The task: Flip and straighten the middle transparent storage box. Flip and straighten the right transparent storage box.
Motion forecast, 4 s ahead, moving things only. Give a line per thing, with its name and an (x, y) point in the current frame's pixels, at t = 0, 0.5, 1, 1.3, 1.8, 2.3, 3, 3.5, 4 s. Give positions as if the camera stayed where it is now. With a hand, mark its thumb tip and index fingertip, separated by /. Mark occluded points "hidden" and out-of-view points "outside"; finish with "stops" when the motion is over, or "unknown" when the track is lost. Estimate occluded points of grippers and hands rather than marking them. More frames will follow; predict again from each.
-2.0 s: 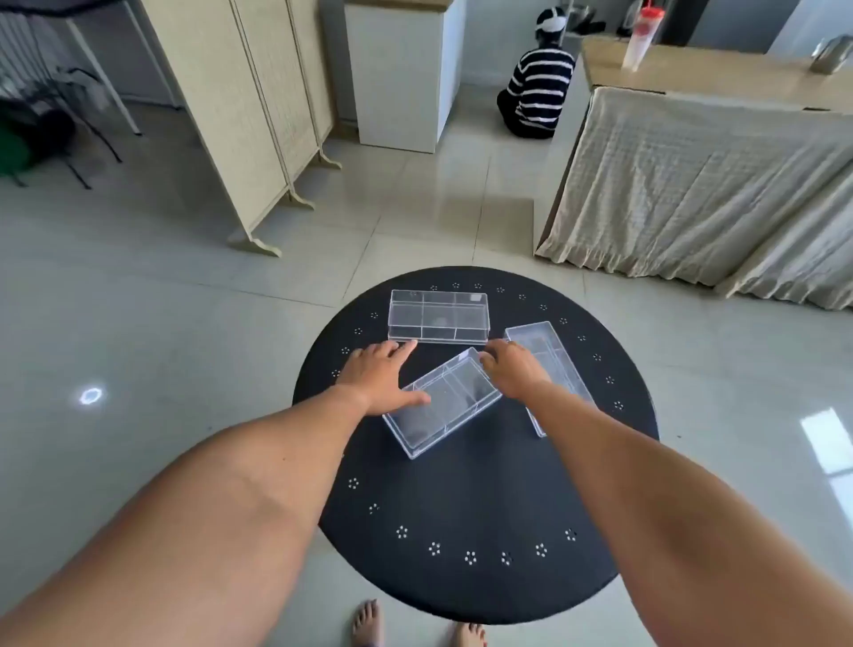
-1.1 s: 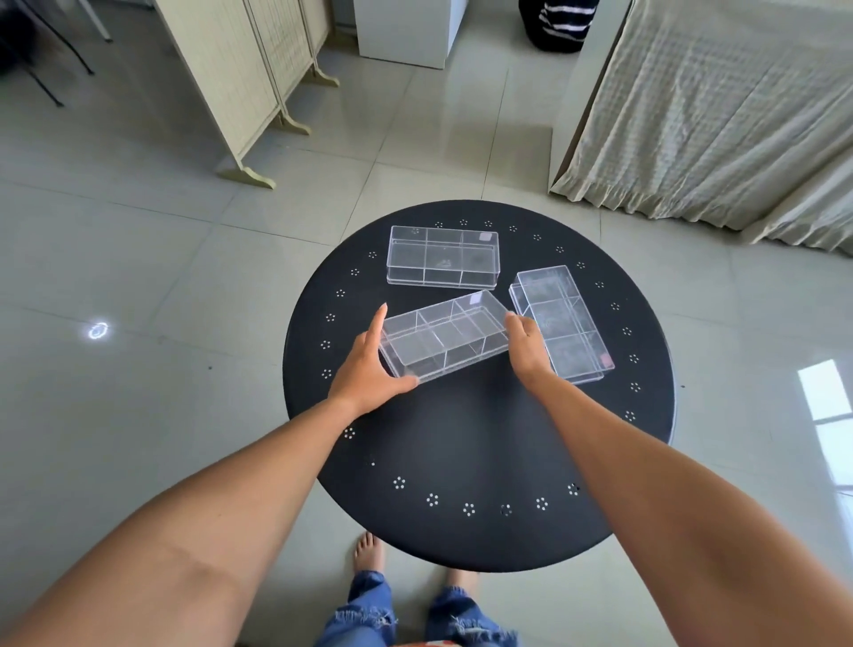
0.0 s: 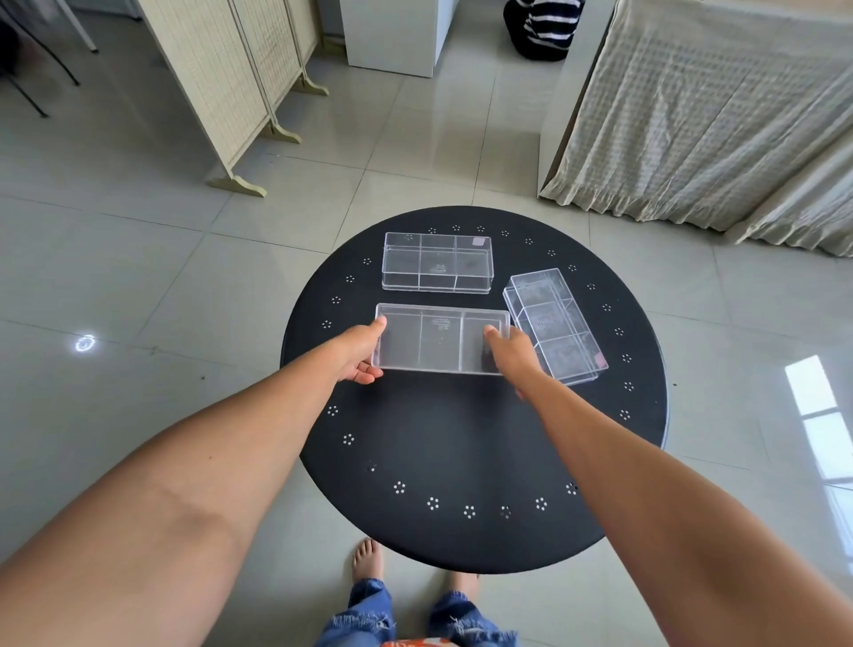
clear plastic three-compartment box: (554, 327) (554, 327) (554, 327) (554, 327) (554, 327) (561, 323) (601, 302) (592, 297) (584, 298)
left hand: (384, 315)/(378, 340) (385, 338)/(370, 351) (380, 342)/(371, 341) (405, 308)/(409, 298) (504, 303)/(508, 284) (540, 283)/(521, 262) (576, 252)/(568, 250) (549, 277)/(526, 288) (532, 295)/(515, 294)
right hand: (489, 329)/(486, 337) (493, 342)/(485, 345) (494, 347)/(507, 333) (522, 349)/(531, 340) (546, 383)/(628, 372) (542, 381)/(610, 347) (658, 325)/(619, 345) (640, 324)/(631, 331) (624, 339)/(624, 334)

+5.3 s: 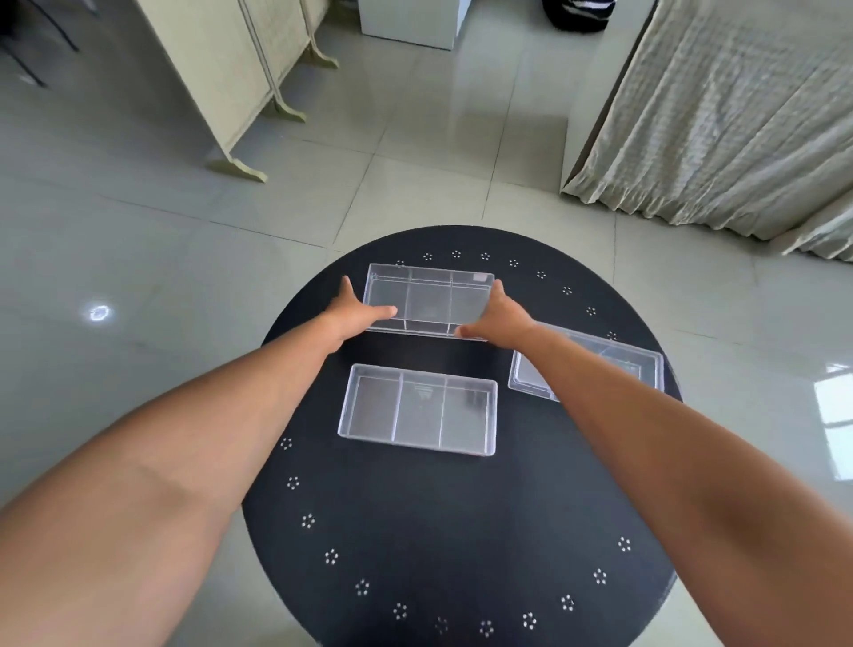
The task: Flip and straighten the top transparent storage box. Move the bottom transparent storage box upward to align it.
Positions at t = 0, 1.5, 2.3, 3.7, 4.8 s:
clear plastic three-compartment box: (420, 410) (420, 410) (420, 410) (416, 416) (309, 467)
clear plastic three-compartment box: (428, 302) (445, 263) (445, 276) (443, 284) (443, 284)
left hand: (396, 310)/(342, 279) (391, 260)/(387, 260) (399, 281)/(399, 275) (346, 427)/(364, 413) (244, 458)/(251, 434)
right hand: (453, 334)/(495, 288) (491, 247)/(499, 259) (498, 289)/(500, 288) (474, 447)/(465, 433) (400, 487)/(380, 499)

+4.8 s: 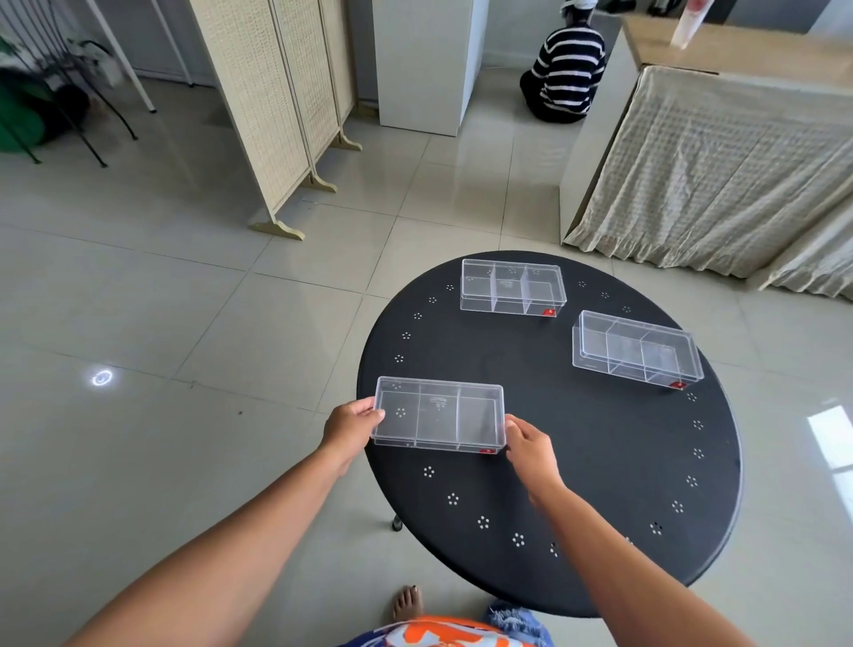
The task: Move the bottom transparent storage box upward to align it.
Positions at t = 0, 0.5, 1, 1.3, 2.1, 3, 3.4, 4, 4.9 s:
clear plastic three-compartment box: (636, 351) (636, 351) (636, 351) (636, 351) (637, 348) (485, 341) (446, 349) stops
left hand: (380, 415)/(377, 402) (381, 417)/(379, 401) (402, 362)/(409, 349) (489, 338)/(497, 330) (600, 338)/(573, 331) (431, 338)/(430, 320) (385, 353)/(387, 333) (383, 348)/(383, 354) (382, 348)/(389, 362)
right hand: (510, 432)/(494, 443) (508, 435)/(487, 428) (551, 411)/(542, 400) (628, 393)/(617, 380) (695, 361)/(687, 364) (546, 363)/(529, 358) (502, 362)/(487, 359) (507, 364)/(498, 374) (507, 363)/(488, 379)

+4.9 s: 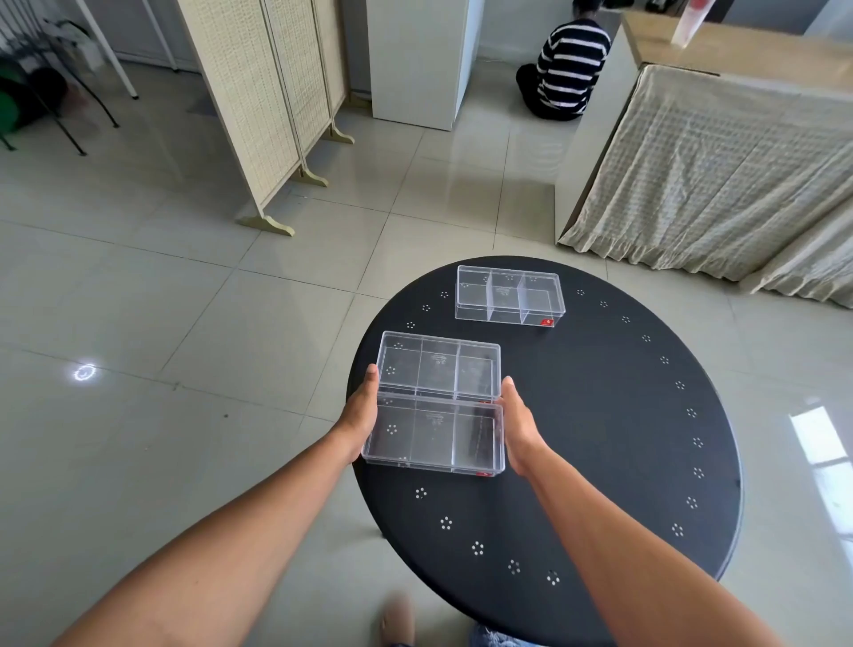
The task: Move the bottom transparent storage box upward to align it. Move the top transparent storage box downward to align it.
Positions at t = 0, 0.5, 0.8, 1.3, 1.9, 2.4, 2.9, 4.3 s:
clear plastic three-compartment box: (509, 296) (509, 296) (509, 296) (509, 296) (508, 293) (452, 299) (445, 313) (445, 318)
left hand: (373, 363)/(381, 376) (375, 361)/(382, 372) (372, 348)/(368, 344) (444, 291)/(444, 284) (467, 279)/(466, 289) (397, 301)/(411, 296) (388, 309)/(392, 306) (389, 302)/(385, 316)
right hand: (504, 380)/(483, 394) (504, 377)/(486, 390) (523, 371)/(523, 381) (585, 333)/(577, 329) (557, 296)/(547, 311) (504, 312)/(493, 323) (496, 319)/(489, 325) (499, 321)/(484, 330)

